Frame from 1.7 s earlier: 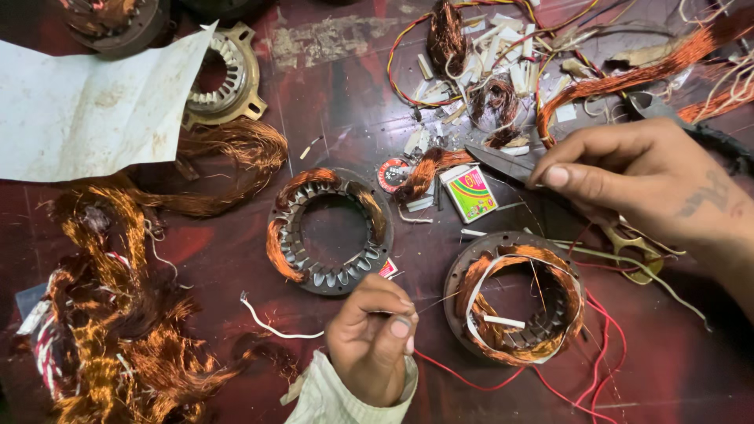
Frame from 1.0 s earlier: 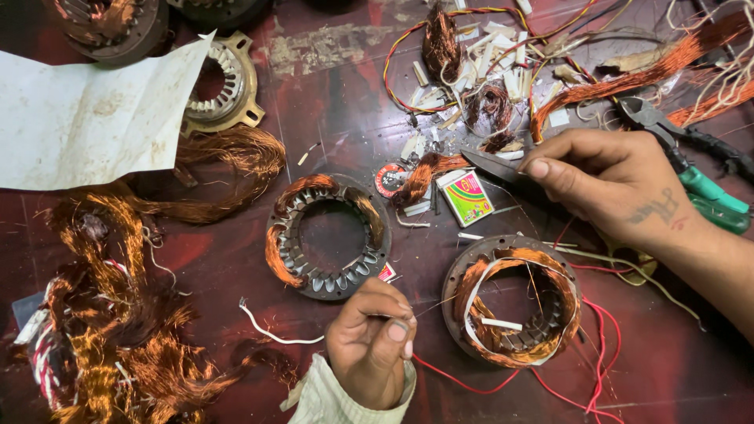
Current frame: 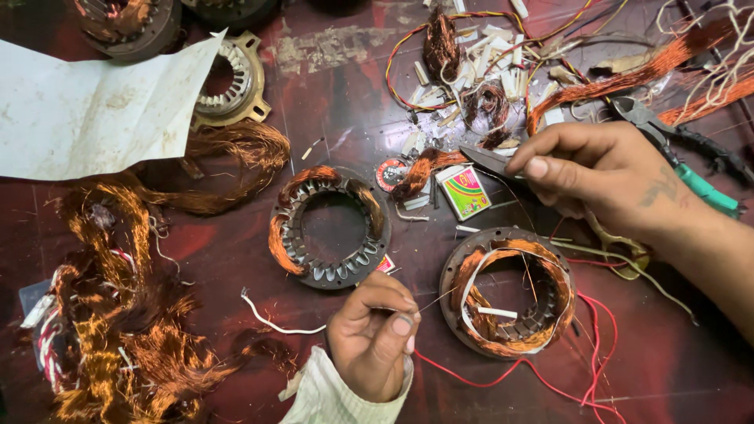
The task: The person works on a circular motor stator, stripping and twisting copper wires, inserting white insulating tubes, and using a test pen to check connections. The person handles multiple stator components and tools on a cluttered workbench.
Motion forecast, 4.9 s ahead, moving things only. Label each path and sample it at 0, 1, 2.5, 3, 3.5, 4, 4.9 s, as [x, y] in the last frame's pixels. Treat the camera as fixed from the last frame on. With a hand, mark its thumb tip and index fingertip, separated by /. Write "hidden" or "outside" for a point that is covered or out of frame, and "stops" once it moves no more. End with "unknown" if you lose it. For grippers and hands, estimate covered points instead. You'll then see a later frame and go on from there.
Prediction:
right hand: [532, 169]/[515, 173] [523, 168]/[508, 180] [641, 97]/[615, 115] [746, 83]/[713, 102] [569, 261]/[565, 241] [545, 256]/[551, 242] [547, 256]/[551, 243]

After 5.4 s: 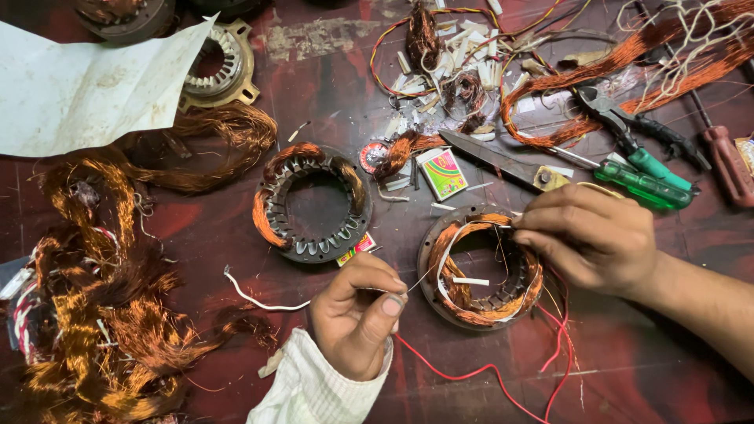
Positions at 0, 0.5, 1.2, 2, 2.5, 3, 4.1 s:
right hand: [521, 234]/[526, 220] [512, 239]/[520, 222] [511, 237]/[519, 220] [531, 216]/[544, 206] [506, 129]/[503, 133] [493, 132]/[493, 137] [540, 109]/[554, 121]

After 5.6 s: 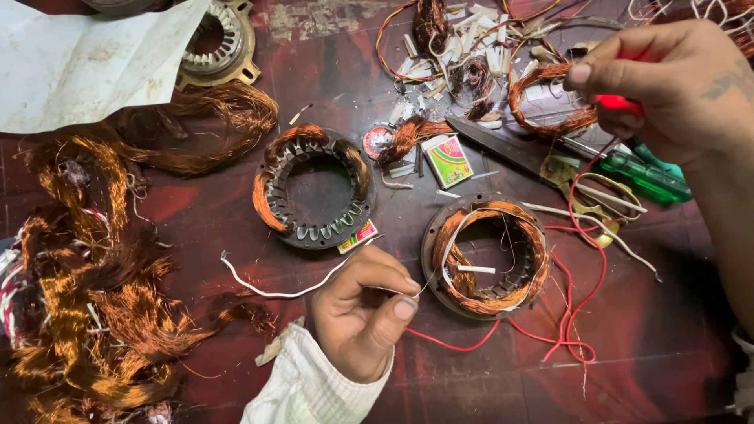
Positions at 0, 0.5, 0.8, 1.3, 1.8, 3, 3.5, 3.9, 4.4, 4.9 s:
clear test pen with red lead: [617, 106] [618, 104] [619, 100] [620, 99] [619, 98] [616, 105] [612, 96] [618, 123] [626, 158] [633, 188]
orange test probe with red lead: hidden hidden hidden hidden hidden hidden hidden outside [554, 266] [620, 172]
left hand: [408, 302]/[406, 288] [407, 303]/[405, 288] [408, 305]/[406, 289] [408, 305]/[406, 289] [407, 305]/[405, 291] [408, 303]/[407, 288] [400, 302]/[387, 261] outside/[402, 409] outside [495, 211]/[507, 184]
right hand: [585, 71]/[582, 79] [585, 69]/[581, 79] [587, 69]/[584, 76] [585, 68]/[586, 77] [588, 70]/[584, 76] [579, 76]/[581, 85] [618, 45]/[604, 45] unknown

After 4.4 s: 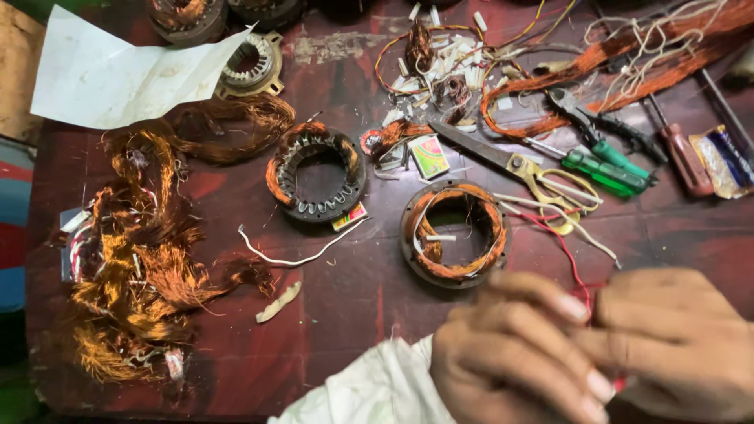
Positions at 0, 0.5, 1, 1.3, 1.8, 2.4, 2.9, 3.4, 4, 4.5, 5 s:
motor stator with copper windings and white insulation: [454, 233] [449, 242] [444, 243] [443, 238] [444, 221] [435, 218] [438, 219] [437, 225] [423, 224] [429, 245] [432, 248]
clear test pen with red lead: [552, 162] [564, 188] [533, 208] [526, 193] stops
orange test probe with red lead: [479, 240] [552, 174] [508, 186] [517, 178] stops
left hand: [581, 408]/[576, 400] [427, 192]/[431, 169] [431, 199]/[426, 172] [430, 196]/[424, 175] [420, 184]/[416, 162] [465, 256]/[462, 230] [472, 283]/[482, 267] [490, 283]/[455, 248] [415, 248]/[398, 215] [450, 245]/[431, 210] [443, 238]/[433, 219]
right hand: [591, 358]/[569, 317] [551, 178]/[559, 155] [516, 199]/[522, 157] [529, 210]/[519, 188] [509, 241]/[493, 230] [531, 292]/[530, 283] [558, 231]/[544, 239] [546, 235]/[528, 230] [506, 265]/[507, 221] [477, 266]/[476, 214] [480, 272]/[476, 221]

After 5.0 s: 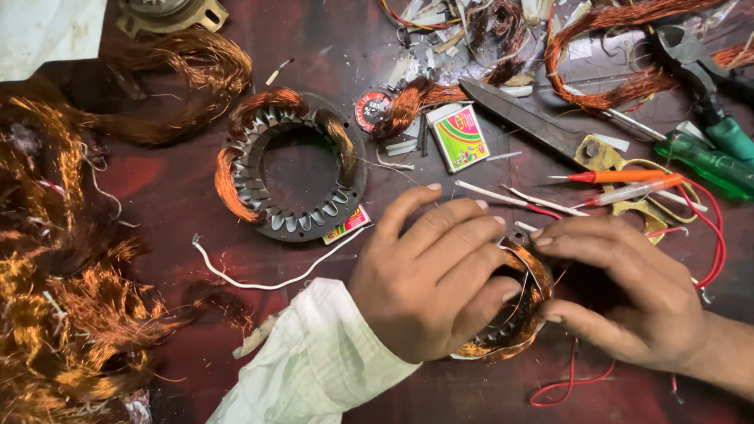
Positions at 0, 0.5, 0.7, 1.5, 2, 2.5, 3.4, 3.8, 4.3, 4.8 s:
motor stator with copper windings and white insulation: [489, 293] [494, 293] [492, 292] [485, 283] [485, 267] [471, 279] [483, 286] [483, 288] [521, 325] [522, 319]
left hand: [511, 290]/[497, 256] [513, 290]/[492, 258] [513, 293]/[493, 252] [490, 278]/[467, 251] [516, 346]/[505, 304] [502, 349]/[471, 270] [489, 289]/[497, 254] [474, 285]/[487, 248] [472, 408]/[472, 250] [464, 390]/[466, 267]
right hand: [545, 312]/[551, 244] [550, 315]/[557, 247] [551, 312]/[558, 245] [582, 300]/[584, 228] [596, 307]/[593, 229] [562, 307]/[568, 235] [540, 349]/[547, 285] [549, 344]/[522, 315] [603, 308]/[557, 292] [582, 295]/[555, 282]

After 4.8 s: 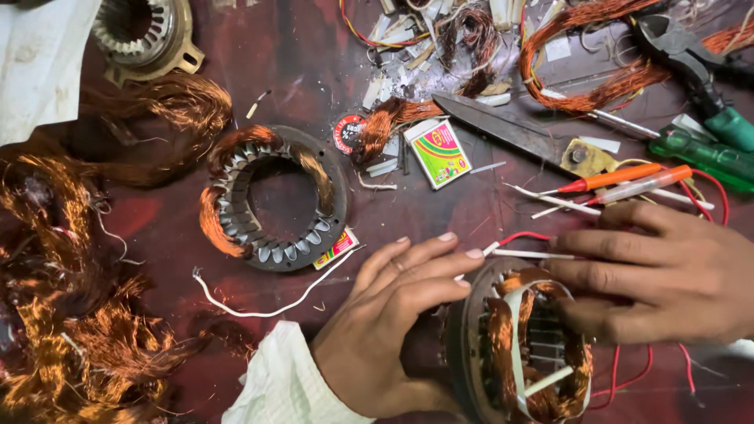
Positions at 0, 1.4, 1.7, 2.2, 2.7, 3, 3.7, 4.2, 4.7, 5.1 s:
motor stator with copper windings and white insulation: [521, 342] [564, 355] [559, 355] [549, 344] [534, 335] [527, 334] [524, 336] [534, 346] [542, 362] [552, 366]
left hand: [464, 411]/[457, 290] [513, 420]/[491, 345] [512, 411]/[490, 344] [492, 368]/[495, 306] [476, 342]/[521, 308] [480, 336]/[525, 305] [479, 327]/[531, 310] [484, 349]/[509, 302] [501, 408]/[472, 299] [507, 422]/[481, 308]
right hand: [593, 310]/[561, 298] [577, 345]/[586, 314] [579, 347]/[594, 331] [607, 338]/[607, 320] [565, 344]/[574, 324] [558, 332]/[557, 298] [566, 339]/[555, 307] [584, 350]/[550, 303] [588, 324]/[575, 299] [623, 354]/[581, 323]

